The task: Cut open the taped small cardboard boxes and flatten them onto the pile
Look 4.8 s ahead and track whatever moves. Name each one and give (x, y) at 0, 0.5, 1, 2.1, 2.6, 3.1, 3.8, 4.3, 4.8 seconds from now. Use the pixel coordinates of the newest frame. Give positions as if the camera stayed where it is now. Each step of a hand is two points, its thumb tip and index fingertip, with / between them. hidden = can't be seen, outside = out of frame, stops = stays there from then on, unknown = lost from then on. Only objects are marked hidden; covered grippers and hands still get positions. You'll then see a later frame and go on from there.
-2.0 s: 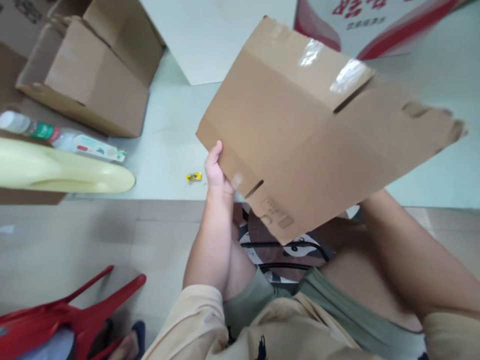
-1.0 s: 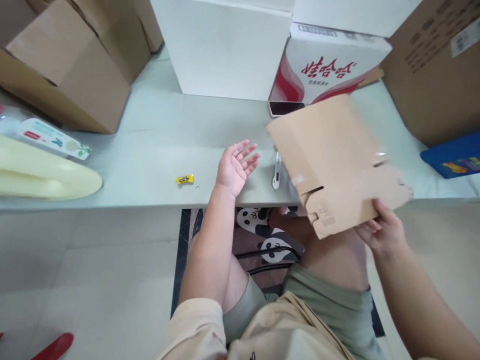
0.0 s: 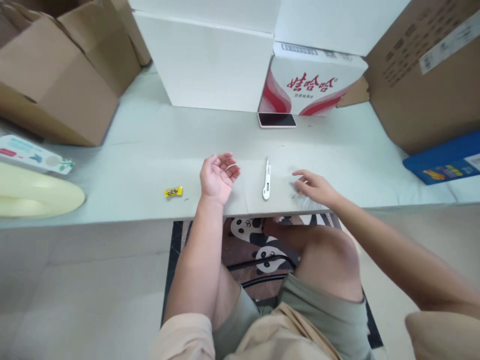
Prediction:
white utility knife: (267, 181) (252, 179) (131, 115) (299, 144) (332, 175) (327, 171) (332, 177) (325, 171) (328, 186)
small taped cardboard box: (54, 88) (54, 88) (54, 88) (249, 135) (267, 172) (261, 171) (257, 178) (249, 180) (261, 185)
left hand: (215, 154)/(228, 156) (174, 162)/(184, 163) (125, 175)/(121, 178) (128, 174)/(132, 175) (192, 158)/(201, 141) (214, 163)/(221, 151) (222, 162)/(222, 148) (201, 153)/(204, 153) (221, 165)/(217, 144)
right hand: (296, 182)/(292, 176) (248, 182)/(248, 171) (136, 141)/(131, 135) (279, 147)/(274, 132) (306, 169)/(300, 154) (302, 162)/(297, 161) (308, 169)/(295, 171) (308, 164)/(297, 163) (314, 186)/(297, 174)

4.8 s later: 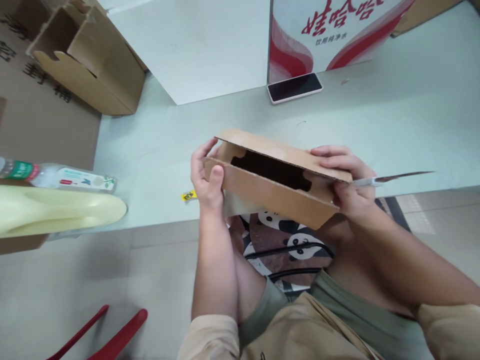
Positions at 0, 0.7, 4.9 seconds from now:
white utility knife: (367, 182) (340, 165) (328, 192)
small taped cardboard box: (276, 178) (248, 157) (278, 135)
left hand: (213, 172)/(211, 144) (182, 158)/(186, 151) unknown
right hand: (343, 183)/(318, 167) (335, 146)/(310, 151) (308, 196)/(290, 177)

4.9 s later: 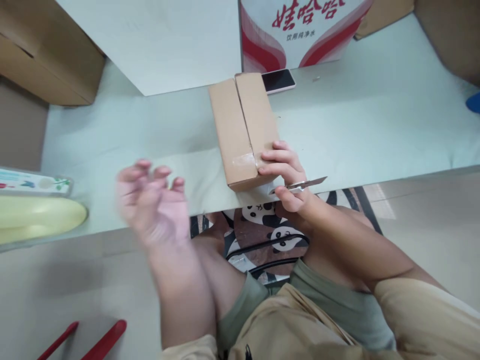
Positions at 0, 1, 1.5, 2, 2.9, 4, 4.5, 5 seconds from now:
white utility knife: (294, 187) (296, 188) (296, 188) (296, 187) (293, 186) (368, 160) (316, 143) (312, 139)
small taped cardboard box: (245, 130) (245, 130) (245, 131) (246, 129) (255, 124) (257, 130) (258, 128) (258, 125)
right hand: (277, 191)/(259, 173) (276, 195)/(259, 174) (275, 196)/(258, 174) (274, 193)/(257, 174) (273, 191)/(254, 173) (345, 149)/(306, 153) (316, 135)/(300, 138) (313, 136)/(312, 120)

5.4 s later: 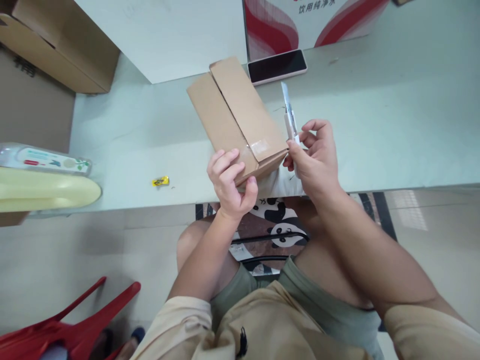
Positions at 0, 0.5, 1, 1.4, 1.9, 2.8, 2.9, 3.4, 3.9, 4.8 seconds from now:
white utility knife: (292, 128) (313, 137) (305, 166) (297, 197) (287, 197) (294, 204) (294, 203) (314, 198) (322, 182) (309, 155)
small taped cardboard box: (236, 120) (237, 121) (235, 122) (234, 123) (235, 122) (243, 119) (243, 120) (235, 119) (210, 119) (240, 129)
left hand: (250, 180)/(245, 168) (251, 179)/(246, 167) (259, 177)/(252, 168) (261, 177)/(253, 167) (258, 177)/(252, 166) (259, 176)/(254, 165) (258, 176)/(254, 165) (250, 180)/(241, 169) (172, 172)/(159, 170) (201, 159)/(189, 134)
right hand: (287, 141)/(300, 132) (319, 128)/(307, 123) unknown

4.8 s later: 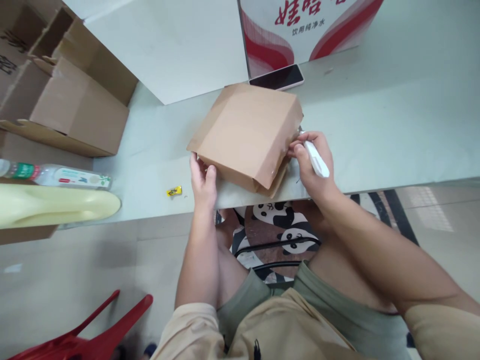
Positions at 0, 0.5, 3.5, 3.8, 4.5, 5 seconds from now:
white utility knife: (313, 157) (313, 154) (340, 144) (331, 139) (326, 161) outside
small taped cardboard box: (247, 138) (247, 131) (264, 187) (264, 186) (238, 148) (406, 80)
left hand: (213, 167)/(201, 145) (226, 169)/(216, 157) unknown
right hand: (295, 146)/(297, 142) (282, 162)/(296, 134) (313, 134)/(302, 140) (298, 139)/(307, 143) (288, 152)/(298, 158) (459, 150)/(463, 168)

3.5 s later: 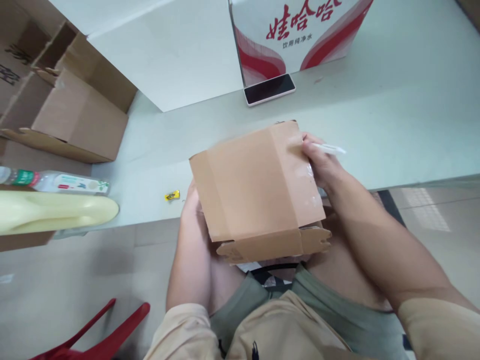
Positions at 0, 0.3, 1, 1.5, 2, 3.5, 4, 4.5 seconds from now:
white utility knife: (327, 149) (320, 144) (315, 164) outside outside (65, 125) (206, 115) (311, 139)
small taped cardboard box: (259, 190) (259, 189) (241, 150) (394, 87) (374, 5) stops
small taped cardboard box: (69, 118) (69, 118) (69, 118) (69, 118) (69, 118) (69, 148) (178, 141) (230, 162)
right hand: (301, 140)/(293, 145) (290, 144)/(298, 148) (280, 156)/(290, 162) (433, 153)/(437, 169) (422, 65)/(407, 63) (83, 130)/(90, 122) (208, 130)/(195, 128) (277, 143)/(279, 141)

